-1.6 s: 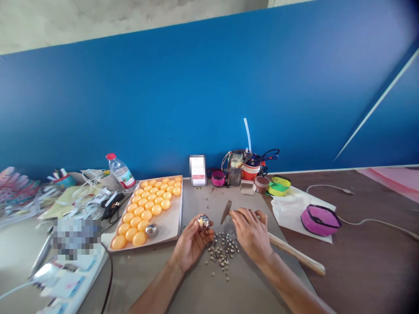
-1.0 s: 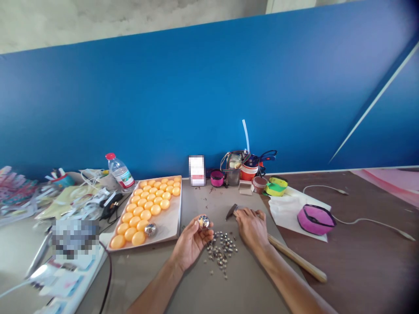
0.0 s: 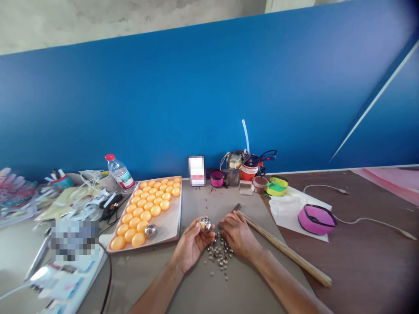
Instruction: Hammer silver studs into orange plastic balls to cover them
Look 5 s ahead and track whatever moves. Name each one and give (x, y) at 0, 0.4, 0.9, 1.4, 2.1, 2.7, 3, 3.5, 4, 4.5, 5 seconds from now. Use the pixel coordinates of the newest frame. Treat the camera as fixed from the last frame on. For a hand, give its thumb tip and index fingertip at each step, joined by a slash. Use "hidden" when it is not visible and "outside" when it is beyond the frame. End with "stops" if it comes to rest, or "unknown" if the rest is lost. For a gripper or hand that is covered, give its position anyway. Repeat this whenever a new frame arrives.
partly studded orange ball: (206, 224) (199, 220) (202, 222) (203, 222) (206, 225) (210, 228) (213, 231) (213, 232) (214, 233) (207, 226) (205, 224)
left hand: (201, 224)/(206, 219) (195, 219)/(200, 216) (198, 222)/(203, 219) (198, 222)/(204, 218) (202, 225)/(207, 220) (206, 228)/(211, 222) (210, 233)/(214, 224) (210, 233)/(215, 225) (213, 235)/(216, 227) (203, 225)/(210, 221) (202, 225)/(205, 216)
right hand: (222, 230)/(218, 228) (225, 236)/(221, 230) (221, 239)/(220, 242) (226, 234)/(222, 239) (224, 230)/(226, 235) (222, 236)/(223, 237) (219, 237)/(220, 240) (221, 239)/(221, 240) (220, 238)/(223, 241) (235, 222)/(233, 221) (224, 247)/(219, 237)

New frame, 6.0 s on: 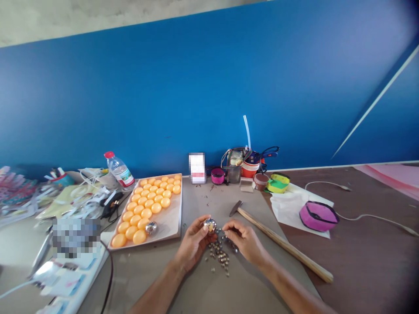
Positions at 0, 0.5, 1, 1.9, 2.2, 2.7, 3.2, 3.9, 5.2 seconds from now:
wooden-handled hammer: (278, 240) (278, 240) (278, 240) (278, 240) (278, 240) (278, 240) (278, 240) (278, 240) (252, 235)
partly studded orange ball: (210, 226) (214, 230) (216, 232) (215, 232) (215, 232) (216, 233) (216, 233) (214, 231) (205, 222)
left hand: (208, 227)/(211, 217) (214, 233)/(216, 222) (217, 236)/(218, 225) (218, 237)/(220, 226) (220, 237)/(220, 226) (219, 237)/(219, 226) (219, 239)/(220, 228) (215, 232)/(216, 222) (208, 226)/(208, 215)

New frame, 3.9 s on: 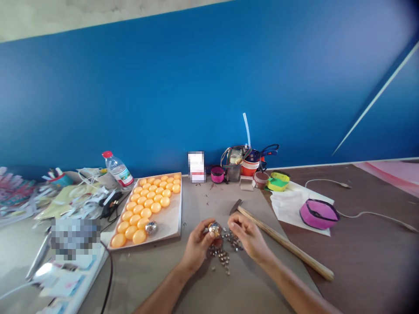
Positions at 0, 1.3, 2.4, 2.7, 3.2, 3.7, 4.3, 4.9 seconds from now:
wooden-handled hammer: (278, 239) (252, 233) (269, 234) stops
partly studded orange ball: (214, 230) (205, 221) (202, 219) (203, 219) (204, 220) (206, 221) (207, 223) (210, 223)
left hand: (215, 231)/(216, 221) (208, 225)/(208, 214) (201, 221)/(201, 208) (202, 221)/(202, 208) (203, 222)/(204, 211) (204, 224)/(205, 212) (206, 226)/(208, 214) (210, 228)/(210, 214)
right hand: (230, 222)/(230, 229) (234, 230)/(224, 224) (239, 215)/(234, 211) (242, 214)/(238, 211) (226, 238)/(225, 228) (226, 232)/(226, 239) (224, 232)/(225, 235) (224, 232)/(222, 231)

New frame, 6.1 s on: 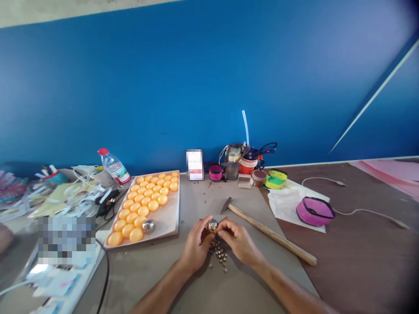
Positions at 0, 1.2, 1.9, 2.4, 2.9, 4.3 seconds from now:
wooden-handled hammer: (267, 230) (267, 230) (263, 226) (249, 226) (250, 227) (260, 227)
partly studded orange ball: (212, 226) (214, 228) (206, 221) (201, 217) (202, 218) (205, 221)
left hand: (212, 233)/(213, 218) (214, 236)/(214, 220) (208, 225)/(206, 215) (205, 222)/(201, 212) (206, 223)/(201, 214) (209, 227)/(205, 215)
right hand: (220, 231)/(219, 234) (225, 223)/(225, 225) (243, 211)/(238, 207) (236, 223)/(227, 217) (234, 222)/(226, 218) (226, 226)/(223, 231)

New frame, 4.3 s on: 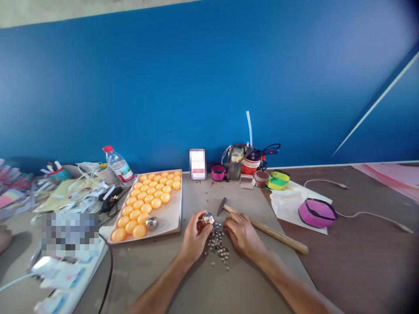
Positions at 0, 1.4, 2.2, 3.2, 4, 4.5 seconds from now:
partly studded orange ball: (208, 219) (214, 225) (214, 226) (215, 227) (211, 222) (208, 219)
left hand: (211, 225)/(207, 213) (215, 233)/(214, 219) (215, 232)/(214, 219) (217, 235)/(216, 223) (214, 228)/(211, 217) (210, 223)/(208, 214)
right hand: (228, 225)/(225, 230) (221, 229)/(222, 235) (222, 231)/(222, 234) (221, 231)/(224, 234) (234, 217)/(231, 217) (244, 215)/(239, 212)

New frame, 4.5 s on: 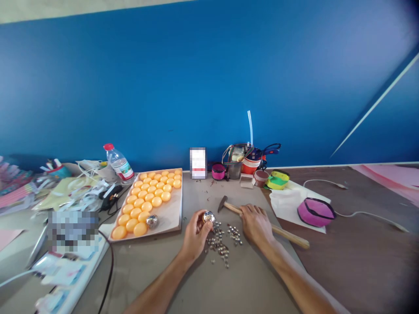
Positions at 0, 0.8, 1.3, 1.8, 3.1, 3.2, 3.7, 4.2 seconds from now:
wooden-handled hammer: (263, 224) (250, 222) (251, 218) (263, 222) stops
left hand: (211, 221)/(209, 213) (207, 218)/(205, 212) (208, 219)/(204, 210) (208, 221)/(203, 209) (209, 223)/(206, 211) (210, 222)/(207, 212) (214, 227)/(210, 211) (216, 230)/(213, 215)
right hand: (244, 214)/(239, 211) (240, 220)/(232, 216) (243, 215)/(236, 209) (243, 211)/(240, 209) (226, 226)/(224, 231) (227, 224)/(224, 228) (226, 224)/(224, 225) (224, 225)/(222, 227)

